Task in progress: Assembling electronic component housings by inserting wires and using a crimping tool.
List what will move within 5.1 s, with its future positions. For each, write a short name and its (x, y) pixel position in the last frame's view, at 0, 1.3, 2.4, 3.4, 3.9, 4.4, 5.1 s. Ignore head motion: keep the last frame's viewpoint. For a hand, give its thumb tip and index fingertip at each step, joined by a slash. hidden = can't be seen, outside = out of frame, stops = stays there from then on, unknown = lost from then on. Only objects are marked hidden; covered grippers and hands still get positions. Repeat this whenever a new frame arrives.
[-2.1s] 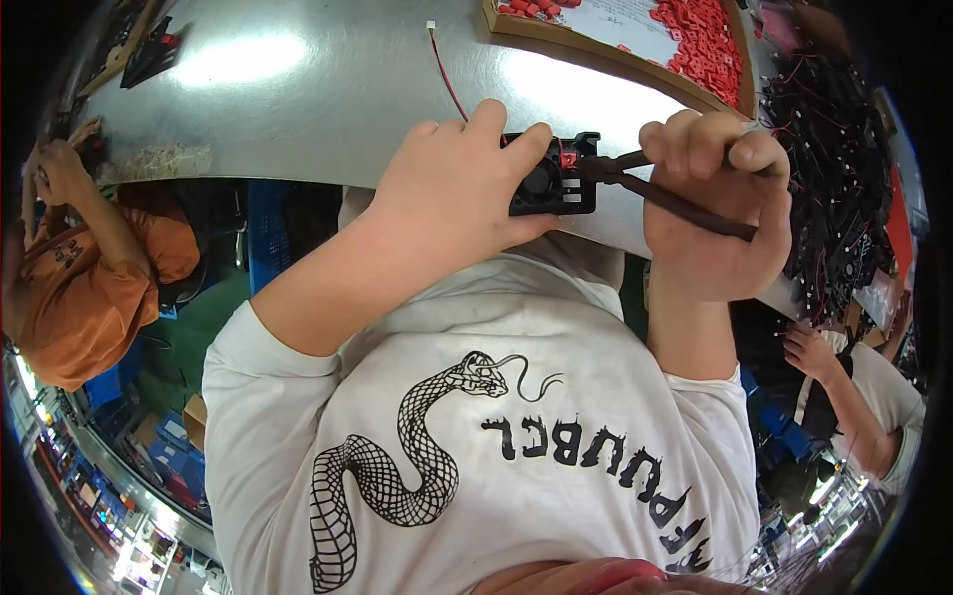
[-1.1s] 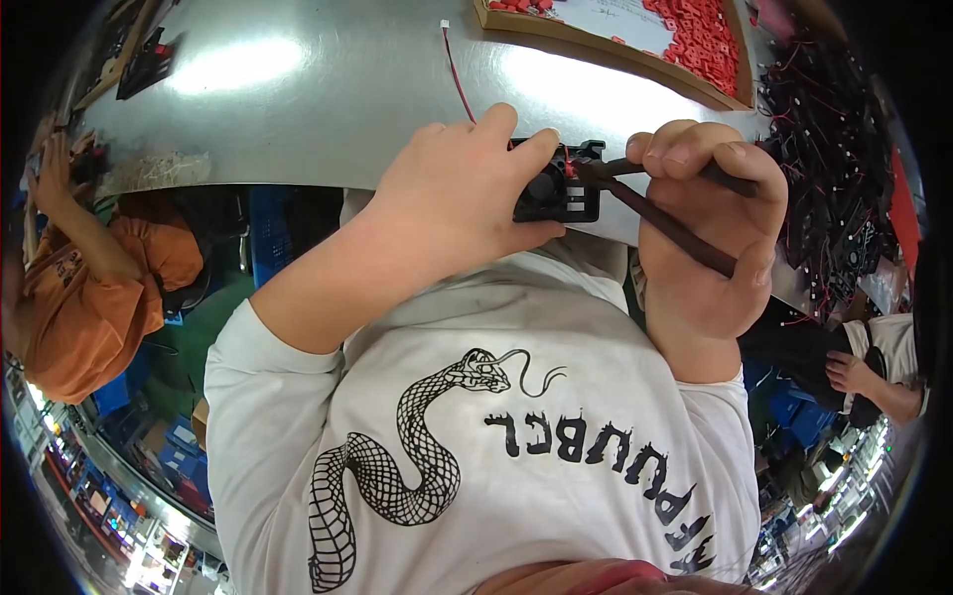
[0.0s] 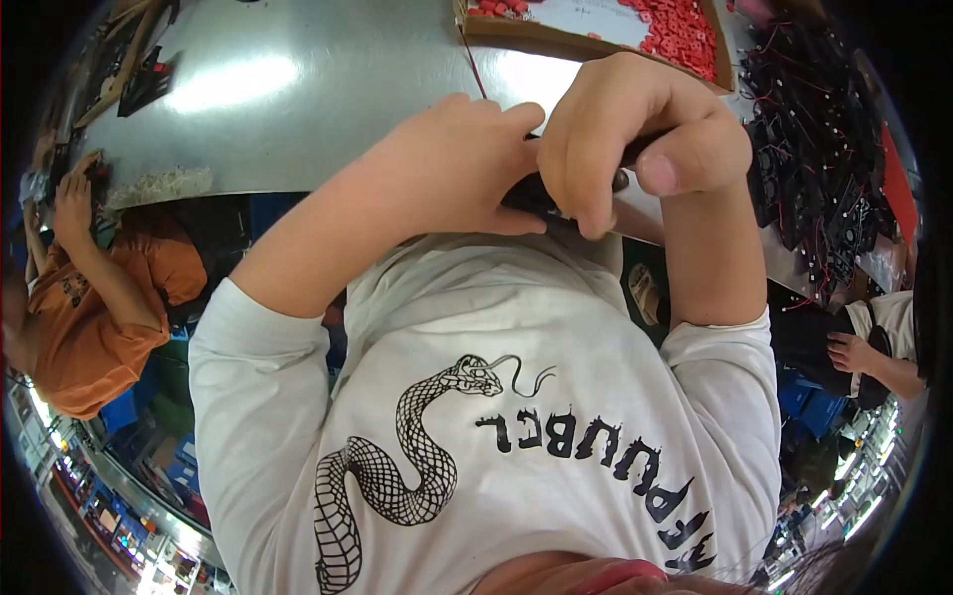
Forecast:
dark-handled cutting pliers: (619, 176) (538, 150) (538, 153) (655, 86) stops
black fan housing with wires: (536, 190) (486, 161) (479, 157) (148, 76) stops
black fan housing with wires: hidden hidden (742, 127) (695, 116) (565, 188) (538, 267) (461, 108)
left hand: (525, 223)/(538, 166) (495, 201)/(501, 128) (494, 197)/(497, 118) (493, 181)/(516, 122) (489, 215)/(525, 112) (502, 285)/(565, 183) (452, 156)/(427, 63)
right hand: (661, 190)/(597, 229) (686, 296)/(644, 169) (721, 271)/(694, 187) (685, 151)/(702, 99) (618, 217)/(626, 122) (445, 119)/(469, 148) outside

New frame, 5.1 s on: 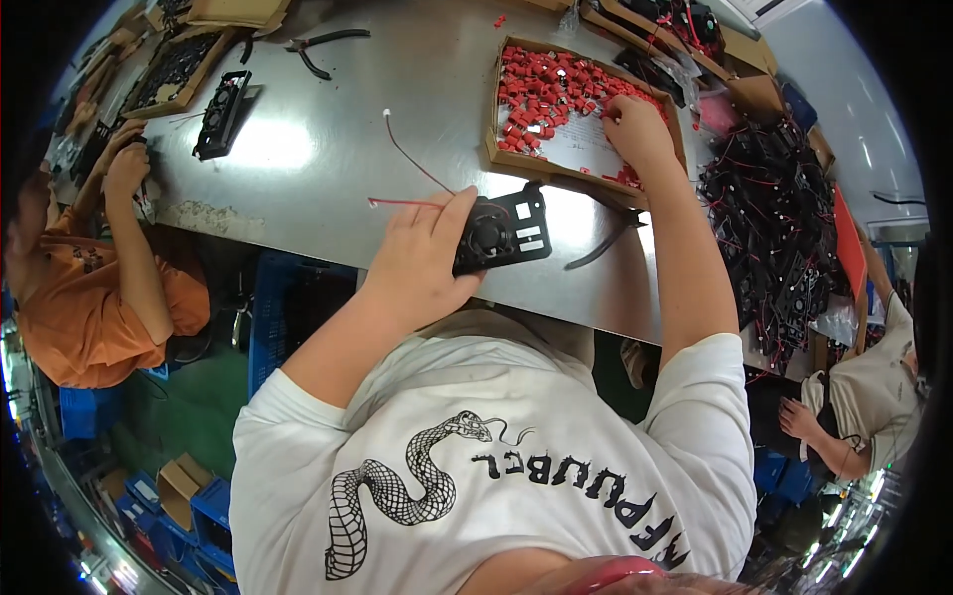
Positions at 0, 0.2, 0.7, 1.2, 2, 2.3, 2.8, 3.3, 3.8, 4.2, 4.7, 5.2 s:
dark-handled cutting pliers: (628, 216) (628, 216) (628, 216) (628, 216) (628, 216) (628, 216) (628, 216) (628, 216) (628, 216) (628, 216) (621, 251) (633, 255)
black fan housing with wires: (488, 232) (490, 239) (503, 250) (498, 248) (517, 266) (520, 269) (522, 272) (522, 273) (523, 277) (516, 273) (497, 266) (524, 275)
small red switch: hidden (606, 131) (536, 236) (527, 235) (545, 260) (549, 262) (546, 265) (548, 264) hidden hidden hidden hidden
flat red square clip: hidden hidden hidden hidden hidden hidden (621, 147) (574, 230) (551, 264) (543, 263) (524, 255) (550, 264)
left hand: (473, 270)/(470, 193) (473, 273)/(475, 201) (512, 295)/(496, 208) (504, 286)/(497, 210) (512, 299)/(524, 230) (513, 301)/(528, 235) (514, 307)/(525, 239) (516, 307)/(526, 238) (515, 309)/(525, 241) (508, 306)/(516, 238) (492, 299)/(499, 229) (512, 305)/(525, 238)
right hand: (608, 120)/(614, 112) (603, 135)/(609, 124) (552, 250)/(576, 233) (545, 255)/(557, 239) (555, 264)/(553, 250) (559, 263)/(560, 251) (629, 149)/(630, 138) (586, 229)/(585, 211) (559, 276)/(557, 261) (569, 259)/(582, 191) (562, 298)/(585, 228) (717, 266)/(642, 241)

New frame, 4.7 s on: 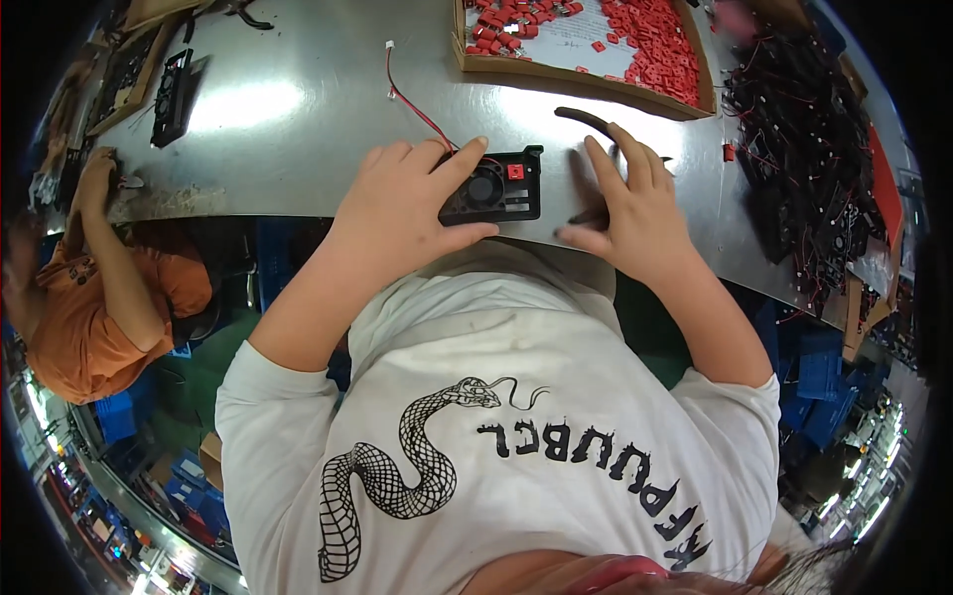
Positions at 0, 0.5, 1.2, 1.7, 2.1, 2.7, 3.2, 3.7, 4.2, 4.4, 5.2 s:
dark-handled cutting pliers: (637, 164) (650, 168) (604, 182) (610, 185) (597, 184) (625, 224) (584, 192) (576, 195) (584, 198) (581, 194) (598, 193)
black fan housing with wires: (482, 189) (516, 196) (522, 207) (524, 207) (530, 200) (523, 216) (537, 213) (534, 215) (537, 213) (537, 215) (527, 210)
flat red square clip: (515, 173) (548, 181) (555, 191) (556, 190) (558, 182) (561, 191) (564, 199) (561, 201) (566, 199) (567, 202) (559, 197)
left hand: (482, 228)/(481, 145) (507, 233)/(514, 152) (512, 236)/(525, 159) (514, 235)/(525, 158) (524, 237)/(525, 158) (508, 236)/(533, 165) (527, 253)/(535, 170) (523, 252)/(530, 171) (523, 250)/(537, 172) (525, 249)/(538, 170) (513, 246)/(530, 168)
right hand: (571, 220)/(591, 136) (763, 189)/(660, 149) (686, 158)/(579, 158) (735, 164)/(578, 146) (800, 245)/(678, 118) (737, 195)/(591, 206) (770, 285)/(622, 142) (745, 291)/(610, 162) (772, 277)/(627, 154) (763, 271)/(619, 143) (792, 247)/(690, 111)

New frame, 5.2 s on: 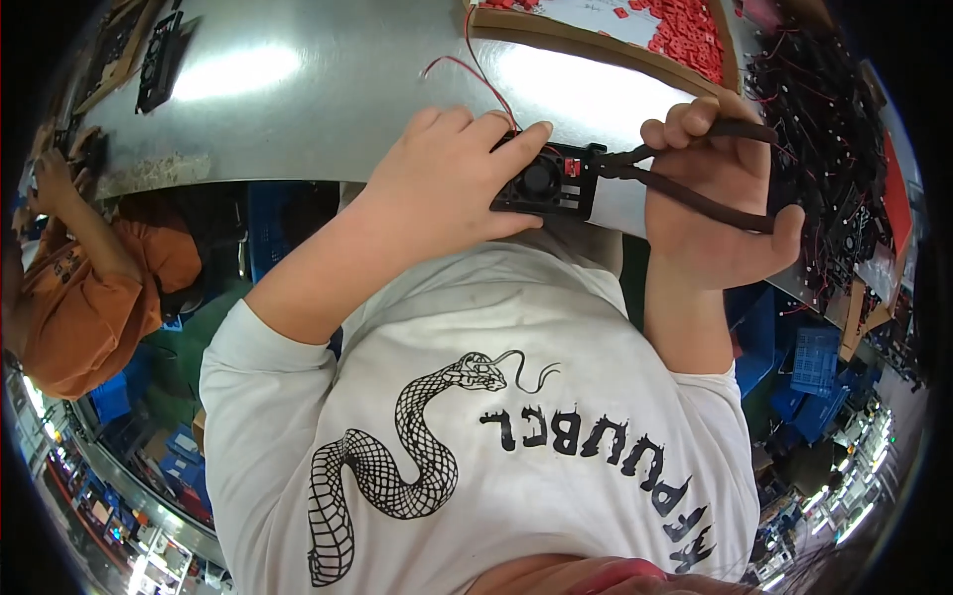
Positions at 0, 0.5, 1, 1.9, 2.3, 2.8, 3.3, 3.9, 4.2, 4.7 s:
dark-handled cutting pliers: (616, 165) (608, 175) (598, 182) (670, 140) stops
black fan housing with wires: (538, 178) (543, 181) (543, 180) (169, 68) stops
black fan housing with wires: hidden hidden hidden hidden (770, 173) (566, 160) (545, 170) (515, 175) (502, 170) (490, 164)
small red switch: (748, 136) (748, 136) (748, 136) (748, 136) (748, 136) (748, 136) (701, 121) (551, 153) (541, 150) (523, 146)
left hand: (521, 217)/(542, 135) (527, 219)/(544, 136) (528, 219)/(543, 136) (295, 117)/(249, 58) (441, 160)/(461, 91) (514, 208)/(573, 108) (506, 214)/(573, 123) (474, 221)/(523, 118) (471, 209)/(497, 107) (486, 204)/(490, 109)
right hand: (816, 242)/(723, 89) (761, 304)/(710, 173) (758, 315)/(717, 165) (712, 157)/(757, 125) (764, 203)/(790, 166) (668, 171)/(696, 126) (696, 132)/(696, 116) (571, 178)/(560, 139) (562, 162)/(573, 133) (559, 162)/(562, 133)

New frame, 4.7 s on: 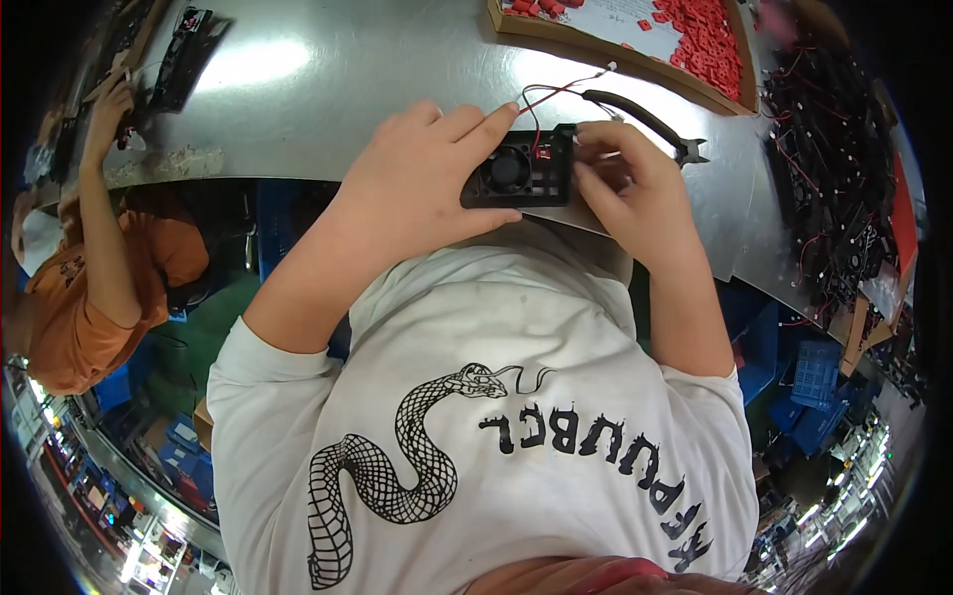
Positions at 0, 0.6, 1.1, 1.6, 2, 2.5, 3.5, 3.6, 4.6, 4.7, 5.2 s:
dark-handled cutting pliers: (688, 150) (688, 150) (688, 150) (688, 150) (688, 150) (688, 150) (619, 235) (670, 236) (656, 178) (654, 161) (618, 171)
black fan housing with wires: (509, 170) (517, 165) (535, 162) (533, 174) (533, 172) (531, 170) (527, 163) (544, 174) (548, 187) (549, 183) (556, 181)
small red switch: (543, 153) (553, 149) (567, 146) (564, 160) hidden hidden hidden hidden hidden hidden hidden
flat red square clip: hidden hidden hidden hidden (582, 162) (564, 154) (559, 144) (576, 160) (580, 170) (584, 166) (587, 164)
left hand: (503, 210)/(512, 114) (513, 208)/(517, 109) (529, 210)/(526, 114) (528, 216)/(525, 123) (528, 217)/(526, 124) (526, 213)/(521, 124) (526, 210)/(513, 119) (532, 217)/(537, 131) (537, 221)/(549, 137) (540, 220)/(551, 137) (546, 224)/(549, 135)
right hand: (578, 171)/(583, 142) (565, 162)/(562, 140) (582, 155)/(580, 137) (640, 27)/(644, 20) (598, 177)/(590, 163) (586, 186)/(575, 151) (601, 275)/(623, 213) (694, 313)/(667, 220) (801, 206)/(655, 150) (857, 245)/(713, 151) (815, 276)/(712, 123)

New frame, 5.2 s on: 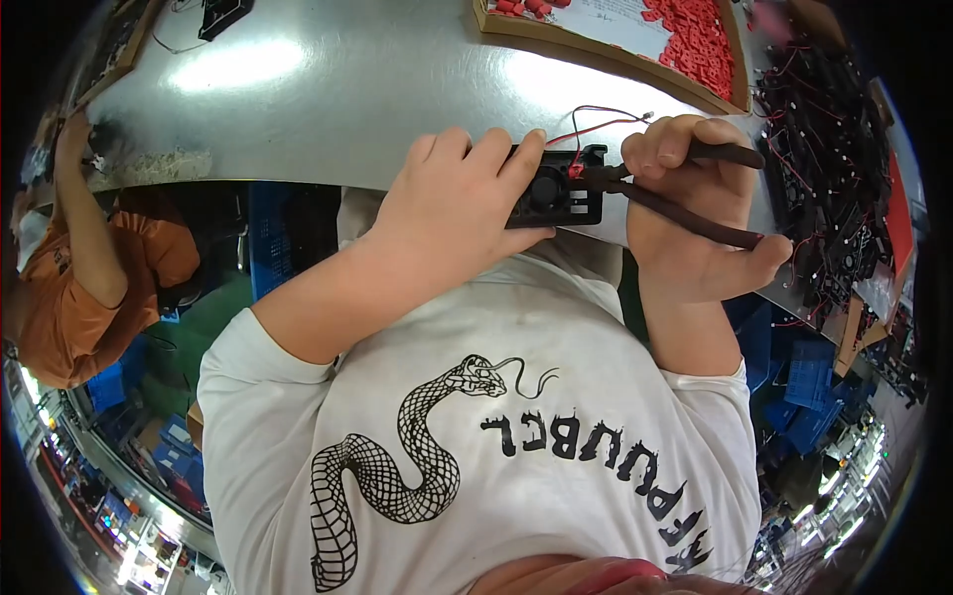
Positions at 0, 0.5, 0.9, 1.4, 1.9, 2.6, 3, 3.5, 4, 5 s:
dark-handled cutting pliers: (606, 178) (641, 186) (618, 193) (645, 221) (636, 195) (715, 196) (706, 175) stops
black fan housing with wires: (543, 189) (543, 198) (559, 200) (561, 202) (558, 194) (499, 154) (154, 101) stops
black fan housing with wires: hidden hidden hidden hidden hidden hidden (790, 181) (717, 138) (534, 183) (454, 141)
black fan housing with wires: hidden hidden hidden hidden hidden hidden hidden hidden (735, 176) (806, 254)
flat red square clip: (576, 171) (584, 179) (590, 187) (592, 187) (593, 187) (548, 140) hidden hidden hidden hidden
left hand: (534, 231)/(538, 142) (522, 219)/(564, 141) (543, 241)/(555, 153) (543, 238)/(561, 154) (537, 231)/(564, 150) (495, 195)/(500, 108) (276, 125)/(232, 71) (565, 245)/(629, 223) (499, 219)/(555, 125) (449, 177)/(438, 98)
right hand: (805, 286)/(702, 132) (796, 184)/(625, 213) (791, 353)/(709, 167) (794, 318)/(681, 194) (816, 305)/(743, 141) (769, 321)/(761, 186) (774, 180)/(805, 171) (729, 186)/(757, 147) (689, 181)/(723, 148) (562, 7)/outside

